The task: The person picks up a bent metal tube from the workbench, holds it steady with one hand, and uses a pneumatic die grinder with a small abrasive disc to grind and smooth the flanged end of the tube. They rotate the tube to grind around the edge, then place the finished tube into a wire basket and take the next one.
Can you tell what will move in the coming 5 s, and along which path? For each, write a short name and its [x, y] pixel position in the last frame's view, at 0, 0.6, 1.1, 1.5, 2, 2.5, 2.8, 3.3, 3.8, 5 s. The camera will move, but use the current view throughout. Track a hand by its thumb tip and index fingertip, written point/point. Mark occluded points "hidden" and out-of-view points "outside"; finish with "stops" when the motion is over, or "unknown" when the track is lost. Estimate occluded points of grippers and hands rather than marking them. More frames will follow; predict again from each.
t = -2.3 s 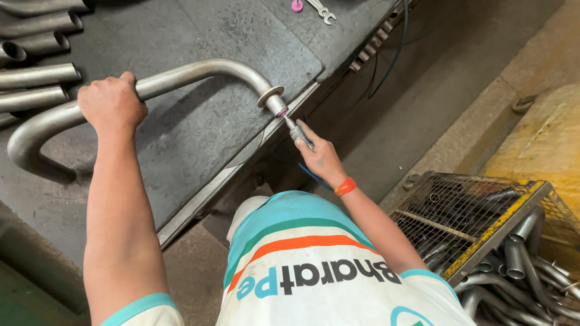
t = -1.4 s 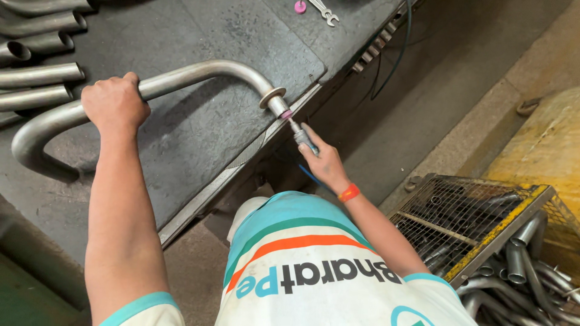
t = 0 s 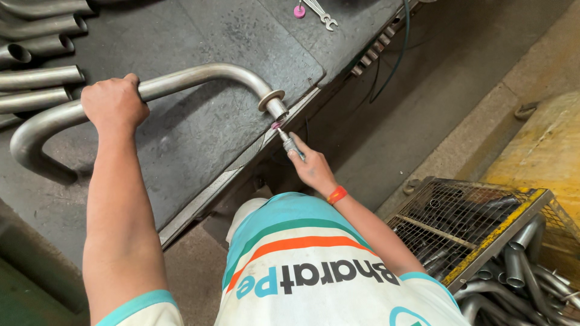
pneumatic die grinder: [291, 146] [298, 142] [304, 136] [289, 145] [293, 145] [303, 137] [289, 144] [305, 145] [289, 130] [292, 126]
right hand: [291, 152]/[293, 131] [297, 147]/[301, 128] [304, 143]/[308, 122] [290, 154]/[290, 131] [293, 151]/[295, 132] [301, 142]/[305, 122] [291, 153]/[291, 131] [304, 152]/[307, 130] [288, 133]/[293, 126] [291, 131]/[289, 127]

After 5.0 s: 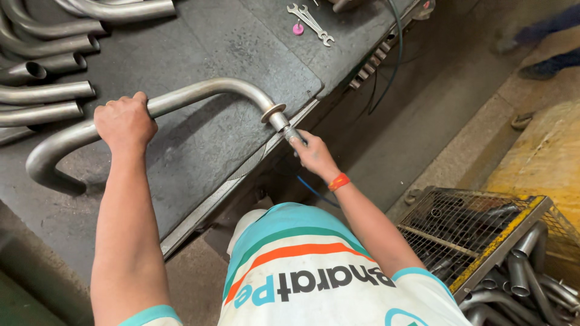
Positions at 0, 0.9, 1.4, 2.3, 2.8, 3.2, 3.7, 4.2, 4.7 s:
right hand: [291, 140]/[290, 137] [290, 139]/[291, 133] [288, 139]/[292, 130] [289, 141]/[294, 127] [286, 140]/[295, 126] [291, 138]/[290, 134] stops

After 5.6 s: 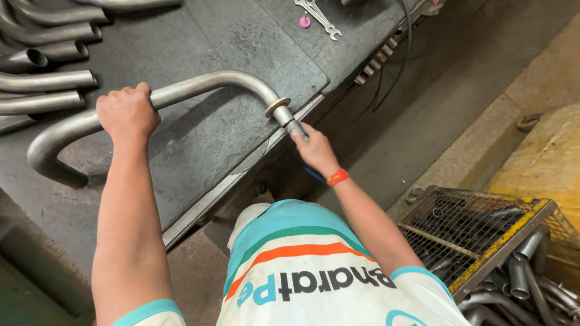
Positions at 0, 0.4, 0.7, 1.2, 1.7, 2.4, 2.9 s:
right hand: [293, 130]/[296, 121] [294, 136]/[291, 133] [291, 135]/[301, 119] [292, 136]/[296, 125] [292, 136]/[298, 127] [292, 136]/[299, 124] [291, 129]/[295, 119]

